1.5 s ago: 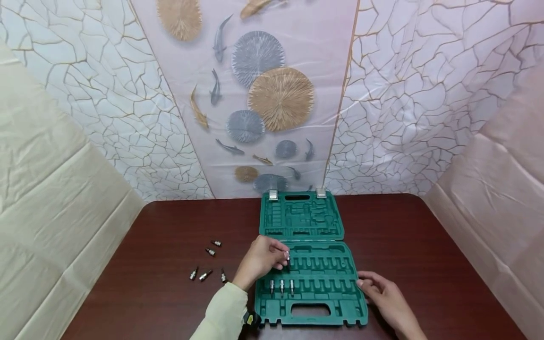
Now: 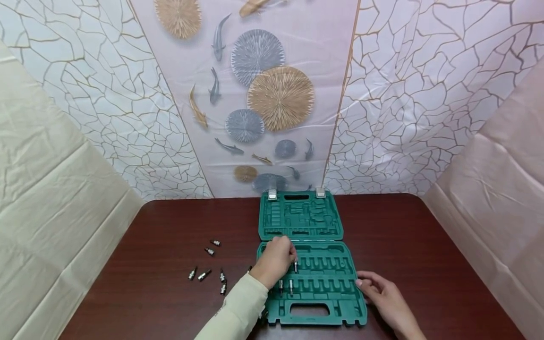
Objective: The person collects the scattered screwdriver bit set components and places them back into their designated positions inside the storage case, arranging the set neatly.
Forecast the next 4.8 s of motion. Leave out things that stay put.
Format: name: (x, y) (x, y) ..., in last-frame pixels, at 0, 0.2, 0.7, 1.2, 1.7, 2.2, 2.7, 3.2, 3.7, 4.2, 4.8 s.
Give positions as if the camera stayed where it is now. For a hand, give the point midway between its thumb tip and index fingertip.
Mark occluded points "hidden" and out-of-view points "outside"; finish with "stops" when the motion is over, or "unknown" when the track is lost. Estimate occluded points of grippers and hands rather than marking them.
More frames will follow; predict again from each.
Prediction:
chrome socket with black bit: hidden hidden hidden hidden hidden (247, 273) (247, 273) (247, 273) (248, 273) (246, 268) (250, 255)
left hand: (297, 255) (301, 256) (299, 257) (299, 252) (290, 244) (266, 251) (251, 261) (256, 271) (254, 275) (252, 267) (258, 251)

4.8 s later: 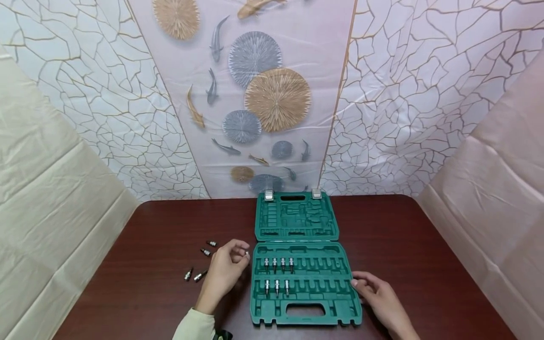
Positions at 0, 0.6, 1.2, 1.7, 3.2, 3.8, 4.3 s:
chrome socket with black bit: (246, 255) (267, 255) (284, 254) (296, 260) (300, 266) stops
left hand: (255, 251) (274, 251) (292, 254) (303, 257) (305, 260) (300, 254) (291, 247)

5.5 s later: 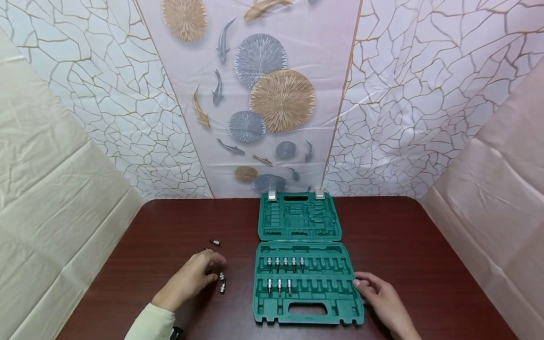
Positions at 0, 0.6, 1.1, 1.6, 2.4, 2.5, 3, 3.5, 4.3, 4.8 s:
chrome socket with black bit: (222, 276) (222, 275) (224, 270) (223, 271) (230, 263) (234, 262) (249, 266) (267, 266) (287, 269) (298, 263)
left hand: (228, 268) (230, 276) (232, 269) (229, 273) (236, 264) (239, 262) (257, 263) (276, 265) (296, 270) (306, 264)

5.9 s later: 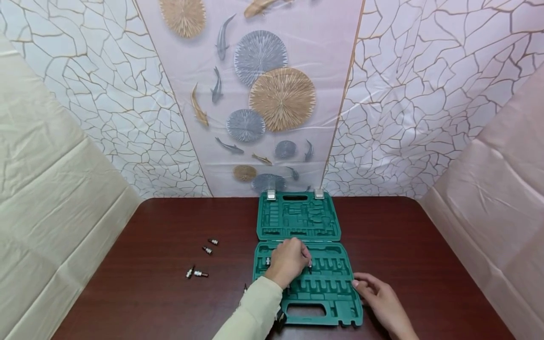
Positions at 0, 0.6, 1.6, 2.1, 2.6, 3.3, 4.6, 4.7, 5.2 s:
left hand: (314, 259) (313, 261) (308, 251) (290, 249) (267, 263) (252, 288) (253, 289) (251, 292) (250, 293)

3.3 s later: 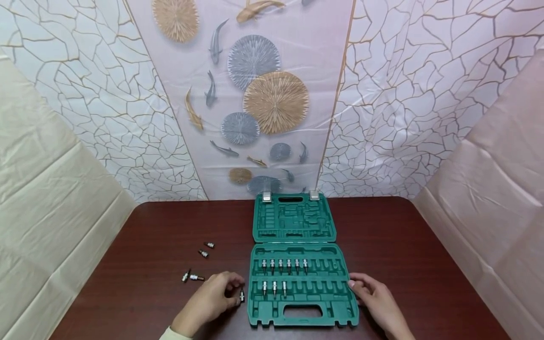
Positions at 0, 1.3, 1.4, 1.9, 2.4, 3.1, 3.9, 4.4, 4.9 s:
chrome socket with black bit: (242, 296) (239, 290) (239, 292) (239, 295) (251, 283) (277, 271) (305, 257) (313, 262) (315, 264)
left hand: (248, 291) (250, 291) (248, 294) (247, 295) (258, 284) (284, 269) (312, 258) (321, 262) (320, 261)

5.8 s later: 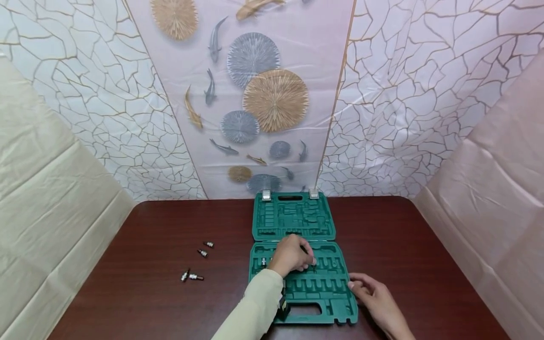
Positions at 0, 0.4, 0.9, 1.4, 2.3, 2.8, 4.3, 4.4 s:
left hand: (318, 259) (318, 258) (316, 257) (311, 254) (246, 259) (207, 272) (206, 278) (207, 279)

